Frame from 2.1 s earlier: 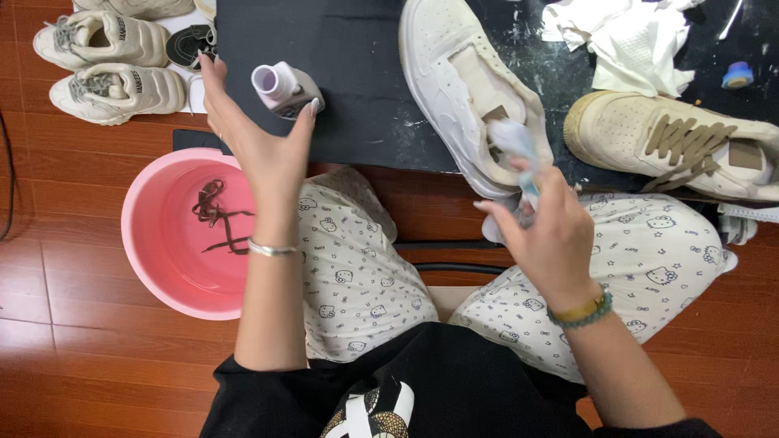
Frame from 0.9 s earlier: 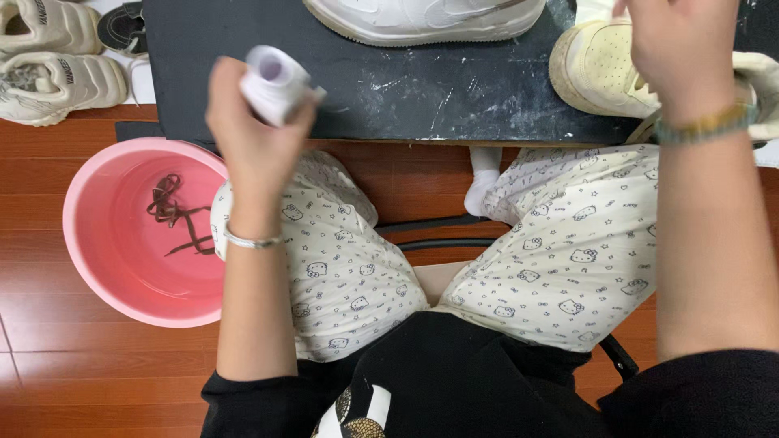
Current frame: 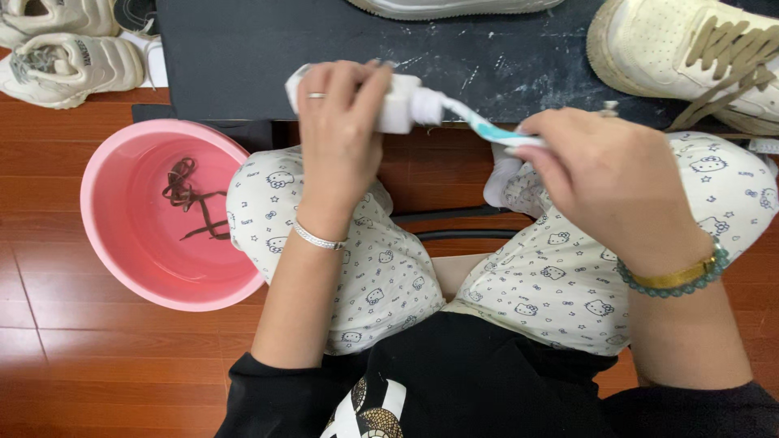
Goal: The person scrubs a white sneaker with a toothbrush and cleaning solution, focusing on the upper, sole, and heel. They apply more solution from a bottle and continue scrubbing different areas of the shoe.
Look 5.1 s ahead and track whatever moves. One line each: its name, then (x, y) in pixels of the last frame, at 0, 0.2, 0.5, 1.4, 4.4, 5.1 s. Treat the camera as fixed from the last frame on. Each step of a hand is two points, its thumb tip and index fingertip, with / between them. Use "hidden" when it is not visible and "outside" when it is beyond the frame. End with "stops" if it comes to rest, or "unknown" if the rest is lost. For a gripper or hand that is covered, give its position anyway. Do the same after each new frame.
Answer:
white unlaced sneaker: (456, 7) (456, 7) (456, 7) hidden outside outside
white and teal toothbrush: (487, 130) (466, 133) (475, 129) (502, 132) (544, 163) (548, 166)
small white cleaning solution bottle: (365, 100) (371, 100) (345, 96) (333, 94) outside outside
left hand: (369, 102)/(386, 65) (382, 108)/(400, 71) (348, 102)/(368, 62) (330, 105)/(352, 71) outside outside
right hand: (517, 148)/(525, 131) (495, 155)/(495, 128) (529, 139)/(501, 134) (583, 149)/(555, 136) (542, 205)/(547, 190) (549, 198)/(559, 181)

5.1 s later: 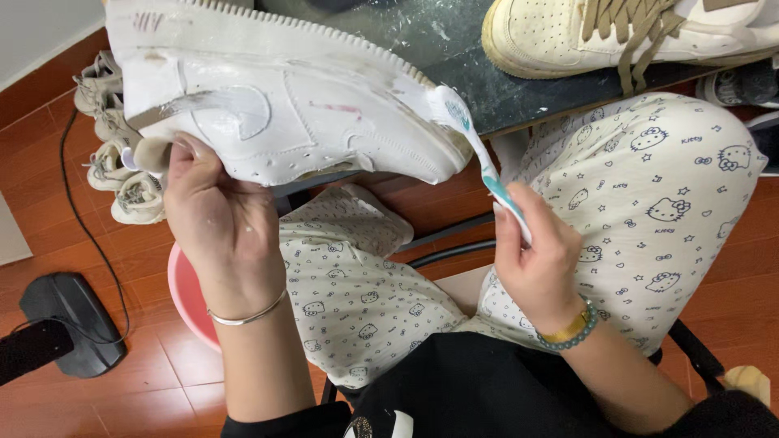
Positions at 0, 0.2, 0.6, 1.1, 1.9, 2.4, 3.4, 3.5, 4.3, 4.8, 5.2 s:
white unlaced sneaker: (280, 97) (300, 103) (288, 118) (288, 132) (268, 121) (273, 115) (314, 145) (325, 146) (351, 114) (370, 122) (332, 156)
white and teal toothbrush: (488, 174) (453, 156) (442, 154) (377, 159) (454, 143) (457, 141) (511, 195) (490, 199) (486, 150) (506, 151) (494, 166)
left hand: (204, 137)/(190, 101) (228, 149)/(218, 121) (228, 164)/(209, 139) (263, 193)/(225, 174) (231, 212)/(203, 179) (231, 211)/(219, 182) (254, 207)/(250, 181) (262, 202)/(257, 182) (336, 184)/(326, 178) (336, 186)/(336, 160) (305, 213)/(274, 191)
right hand: (503, 205)/(505, 187) (482, 204)/(485, 182) (470, 196)/(470, 177) (423, 204)/(424, 194) (463, 193)/(467, 174) (462, 190)/(466, 170) (518, 221)/(521, 202) (493, 216)/(492, 200) (478, 194)/(470, 177) (509, 192)/(507, 173) (504, 208)/(502, 197)

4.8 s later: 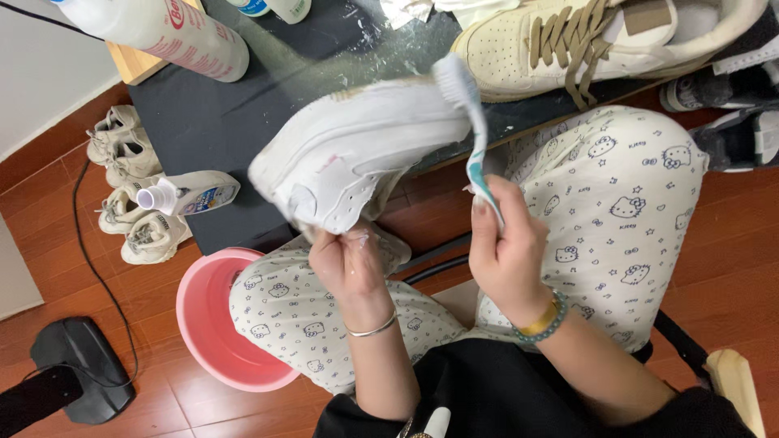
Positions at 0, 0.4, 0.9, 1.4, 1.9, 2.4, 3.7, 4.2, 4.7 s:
white unlaced sneaker: (355, 148) (323, 183) (319, 177) (298, 178) (338, 175) (346, 173) (334, 105) (331, 110) (317, 106)
white and teal toothbrush: (476, 164) (469, 178) (461, 214) (479, 208) (479, 201) (477, 204) (503, 160) (487, 168) (485, 170)
left hand: (329, 210)/(327, 186) (302, 237)/(272, 219) (272, 229)/(267, 195) (257, 234)/(240, 206) (286, 234)/(281, 208) (287, 217)/(292, 189) (266, 137)/(303, 105) (278, 136)/(321, 106) (248, 139)/(276, 99)
right hand: (483, 201)/(480, 184) (483, 216)/(480, 206) (490, 241)/(491, 222) (503, 229)/(504, 210) (491, 224)/(486, 208) (481, 219)/(470, 204) (503, 199)/(492, 202) (491, 200)/(481, 204) (491, 203)/(481, 206)

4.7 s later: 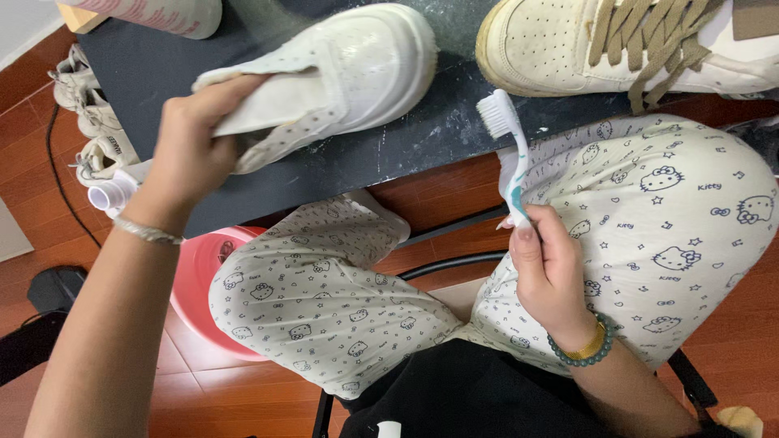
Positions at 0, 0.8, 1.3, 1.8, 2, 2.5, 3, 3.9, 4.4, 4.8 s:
white unlaced sneaker: (316, 85) (314, 81) (308, 85) (310, 85) (305, 80) (314, 88) (320, 103) (353, 115) (353, 104) (364, 88)
white and teal toothbrush: (517, 183) (447, 117) (429, 90) (407, 145) (412, 116) (423, 135) (452, 161) (512, 138) (493, 115) (423, 106)
left hand: (230, 125)/(264, 76) (258, 75)/(289, 49) (256, 88)/(292, 50) (251, 90)/(290, 51) (260, 86)/(295, 44) (252, 98)/(294, 64) (259, 119)/(296, 85) (268, 95)/(275, 88) (285, 143)/(275, 107) (325, 169)/(302, 123)
right hand: (520, 226)/(507, 224) (433, 162)/(431, 166) (416, 139)/(418, 145) (395, 176)/(397, 173) (394, 160)/(398, 162) (405, 173)/(412, 172) (442, 202)/(444, 204) (502, 202)/(494, 209) (488, 181)/(483, 188) (444, 153)/(445, 162)

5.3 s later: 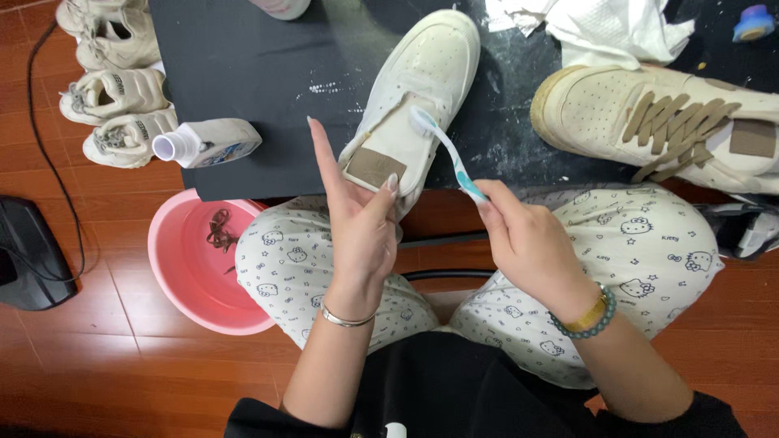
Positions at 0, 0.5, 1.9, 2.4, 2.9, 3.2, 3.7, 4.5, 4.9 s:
white unlaced sneaker: (411, 112) (423, 113) (420, 127) stops
white and teal toothbrush: (463, 176) (460, 190) (495, 171) (461, 189) (449, 227) (443, 263) (484, 274) (498, 292) (515, 277)
small white cleaning solution bottle: (214, 142) (214, 142) (178, 61) (264, 132) (312, 223) (324, 267) (329, 269) (254, 203) (252, 112)
left hand: (399, 186)/(315, 122) (405, 180)/(320, 120) (224, 67)/(174, 77) (261, 177)/(204, 135) (300, 236)/(264, 197) (345, 272)/(320, 225) (336, 269)/(313, 231) (267, 200)/(202, 180) (290, 127)/(246, 98)
right hand: (483, 204)/(474, 191) (483, 212)/(476, 205) (513, 215)/(495, 201) (491, 234)/(503, 205) (509, 259)/(495, 221) (552, 274)/(493, 247) (543, 309)/(534, 308) (564, 310)/(548, 348) (573, 304)/(550, 333)

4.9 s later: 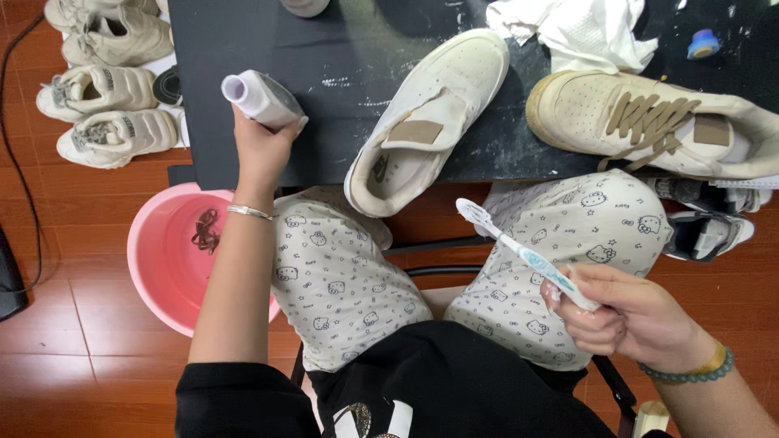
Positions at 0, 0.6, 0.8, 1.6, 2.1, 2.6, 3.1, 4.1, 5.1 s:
white unlaced sneaker: (426, 122) (426, 122) (426, 122) (447, 142) (445, 147) (417, 151) stops
white and teal toothbrush: (526, 254) (528, 167) (511, 170) (489, 210) (470, 230) (453, 216) (460, 189) (469, 160) (461, 175)
left hand: (300, 120)/(260, 87) (404, 189)/(427, 176) (391, 160)/(416, 155) (387, 183)/(399, 163) (383, 189)/(393, 167) (369, 181)/(378, 162) (379, 174)/(379, 152) (385, 174)/(381, 146) (389, 177)/(390, 148)
right hand: (579, 276)/(560, 304) (543, 195)/(522, 181) (531, 197)/(521, 176) (507, 237)/(501, 206) (493, 260)/(488, 232) (463, 243)/(459, 215) (474, 222)/(470, 194) (497, 177)/(480, 153) (485, 194)/(463, 180)

